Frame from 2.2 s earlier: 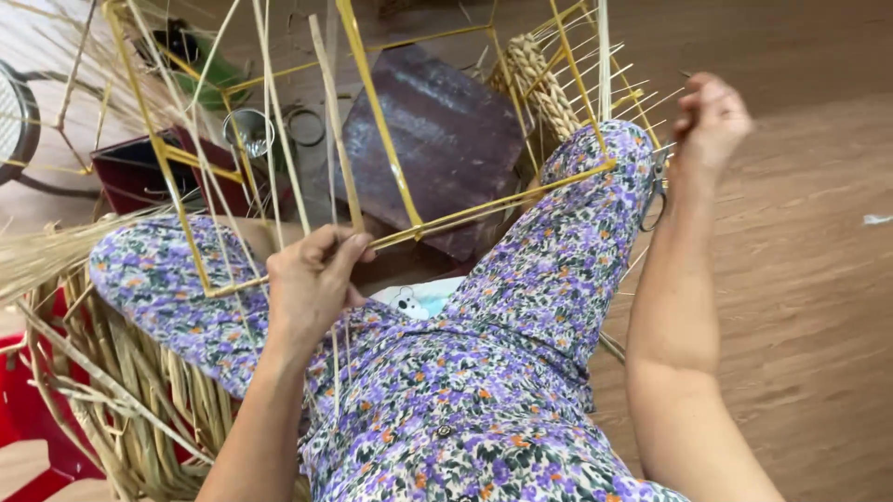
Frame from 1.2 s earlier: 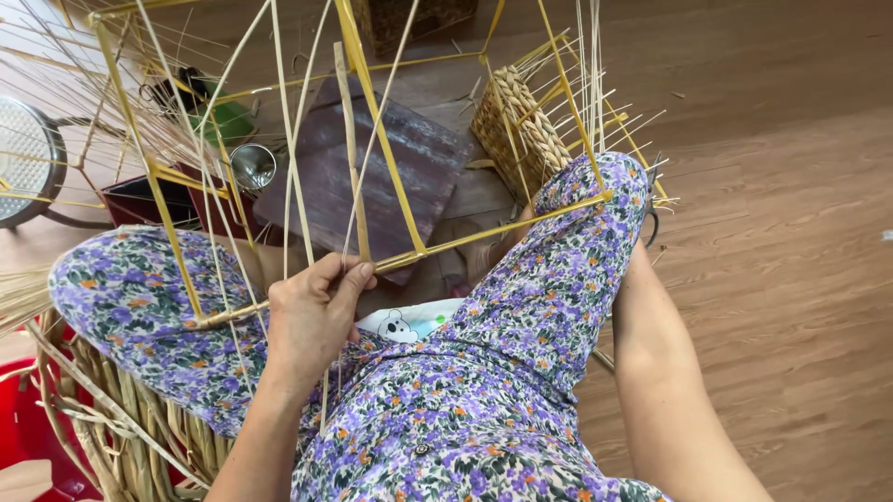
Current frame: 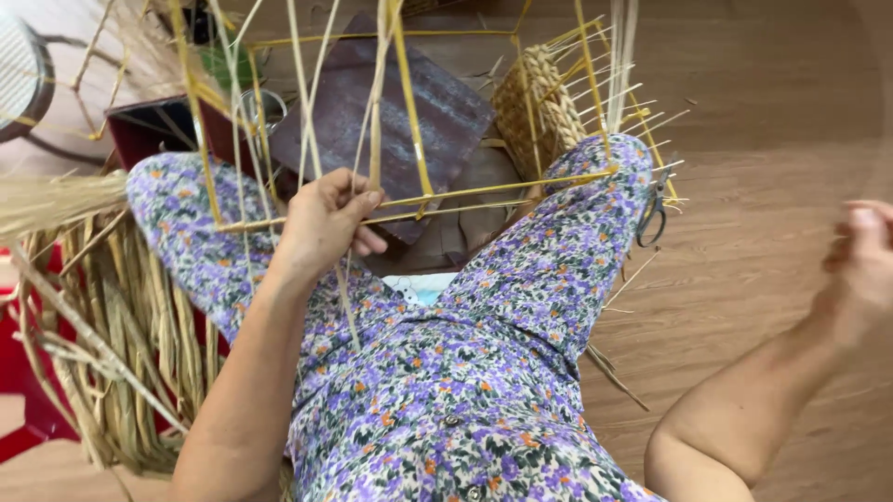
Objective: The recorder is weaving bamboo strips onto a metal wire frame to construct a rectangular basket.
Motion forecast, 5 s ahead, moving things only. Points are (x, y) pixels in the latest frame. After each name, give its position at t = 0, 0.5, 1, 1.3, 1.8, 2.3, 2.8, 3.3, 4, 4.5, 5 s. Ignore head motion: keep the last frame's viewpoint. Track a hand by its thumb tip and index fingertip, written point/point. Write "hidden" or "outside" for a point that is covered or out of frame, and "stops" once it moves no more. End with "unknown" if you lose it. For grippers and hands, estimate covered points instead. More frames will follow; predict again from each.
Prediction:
yellow rectangular wire frame: (409, 98) (415, 110) (408, 101) (407, 106) (417, 115) (414, 111) (411, 109) stops
flat tan binding strip: (377, 98) (370, 110) (356, 113) (360, 121) (368, 132) (360, 174) (403, 212) (403, 138) (421, 193) (422, 116) (420, 111)
thin pale bamboo strip: (882, 139) (639, 133) (376, 126) (380, 134) (385, 187) (385, 171) (372, 162) (370, 154) stops
left hand: (372, 192)/(377, 196) (380, 184)/(381, 189) (374, 183)/(373, 187) (373, 182)/(372, 185) (375, 183)/(376, 182) (373, 186)/(379, 182) (381, 182)/(385, 194) (397, 187)/(386, 194) (397, 196)/(397, 190) (401, 182)/(395, 202) (397, 186)/(404, 182)
right hand: (819, 205)/(817, 197) outside/(660, 8) (387, 124)/(378, 122) (408, 228)/(406, 235) (390, 270)/(399, 289) (399, 222)/(395, 181) (422, 213)/(419, 223) (446, 167)/(423, 180) (437, 194)/(429, 201) (431, 225)/(429, 193) (438, 222)/(425, 196)

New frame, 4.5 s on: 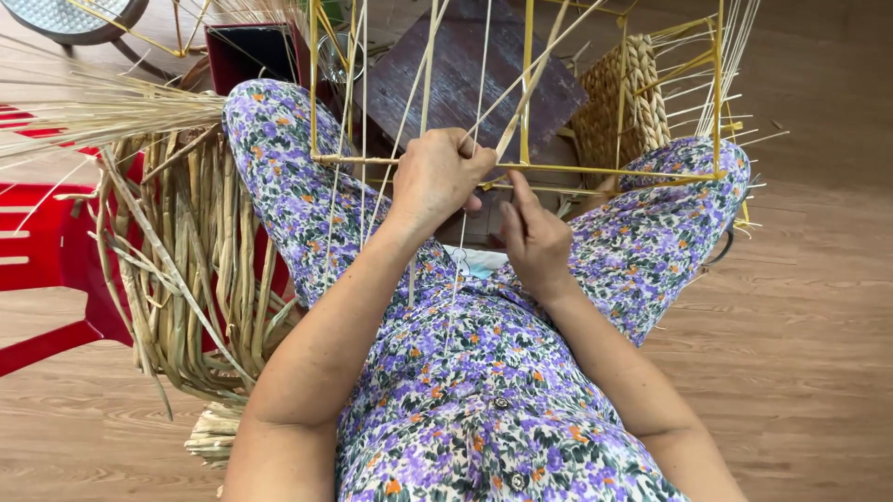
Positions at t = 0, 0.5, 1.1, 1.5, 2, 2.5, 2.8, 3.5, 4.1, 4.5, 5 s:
yellow rectangular wire frame: (526, 72) (524, 71) (524, 73) (519, 80) (526, 84) (508, 69) (512, 67) (505, 66) (502, 61) (501, 64) (493, 72)
flat tan binding strip: (530, 86) (529, 81) (497, 187) (509, 178) (544, 165) (496, 94) (501, 91) (493, 87) (489, 86) (490, 87) (483, 93)
thin pale bamboo strip: (479, 114) (473, 113) (472, 121) (475, 130) (477, 125) (453, 123) (455, 121) (449, 119) (447, 117) (448, 122) (443, 128)
left hand: (491, 152)/(478, 171) (485, 155)/(492, 152) (470, 155)/(485, 160) (441, 142)/(433, 126) (484, 178)/(484, 162) (477, 173)/(474, 184) (476, 173)/(474, 186) (472, 170)/(470, 180) (469, 168)/(467, 178) (469, 168)/(468, 179) (460, 167)/(463, 172)
right hand: (505, 202)/(512, 169) (511, 201)/(501, 171) (499, 201)/(492, 194) (523, 178)/(511, 183) (535, 131)/(514, 135) (721, 178)/(718, 177) (680, 207)/(677, 210) (671, 207)/(676, 211) (681, 180)/(679, 181) (684, 171)/(674, 165) (752, 156)/(755, 150)

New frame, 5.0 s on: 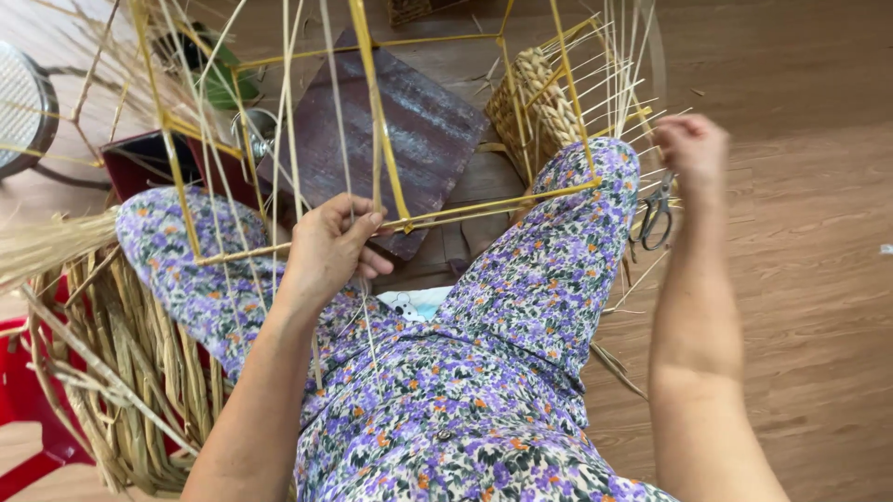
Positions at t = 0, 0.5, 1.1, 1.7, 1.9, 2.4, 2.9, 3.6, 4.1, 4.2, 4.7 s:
yellow rectangular wire frame: (380, 119) (400, 116) (389, 121) (389, 123) (389, 123) (396, 119) (392, 114) (388, 117) (391, 118) (390, 119) (398, 117)
flat tan binding strip: (377, 139) (379, 116) (357, 129) (363, 139) (364, 138) (372, 173) (412, 211) (380, 155) (416, 224) (416, 221) (442, 214)
thin pale bamboo strip: (347, 181) (364, 168) (358, 171) (358, 170) (358, 170) (367, 167) (365, 164) (360, 160) (387, 163) stops
thin pale bamboo strip: (657, 70) (616, 58) (372, 136) (385, 178) (384, 178) (390, 162) (386, 160) (388, 181) (383, 164) (381, 164) (380, 171)
left hand: (374, 212)/(381, 215) (390, 194)/(394, 197) (381, 193)/(381, 195) (379, 190)/(376, 185) (378, 188)/(375, 184) (378, 195)/(390, 188) (386, 187)/(394, 200) (398, 196)/(384, 197) (398, 193)/(400, 220) (396, 194)/(400, 218) (366, 203)/(362, 188)
right hand: (664, 126)/(664, 121) (662, 21)/(650, 25) (384, 123)/(382, 115) (403, 256)/(404, 275) (404, 276)/(404, 296) (403, 231)/(397, 207) (397, 218)/(391, 226) (441, 167)/(423, 178) (424, 236)/(418, 230) (434, 230)/(426, 231) (465, 216)/(459, 231)

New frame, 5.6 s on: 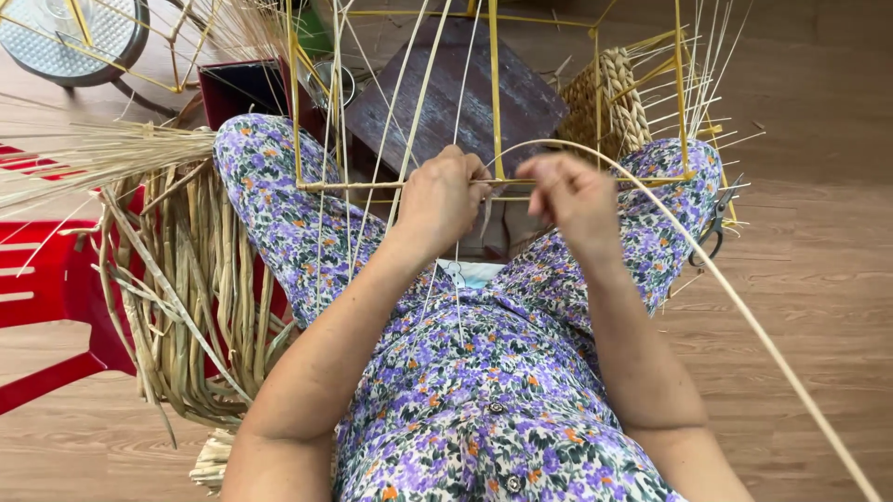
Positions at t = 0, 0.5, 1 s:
flat tan binding strip: (488, 206) (524, 174) (503, 177)
thin pale bamboo strip: (614, 165) (497, 252) (596, 80)
right hand: (533, 169)/(517, 172) (548, 171)/(532, 182) (522, 118)/(506, 120)

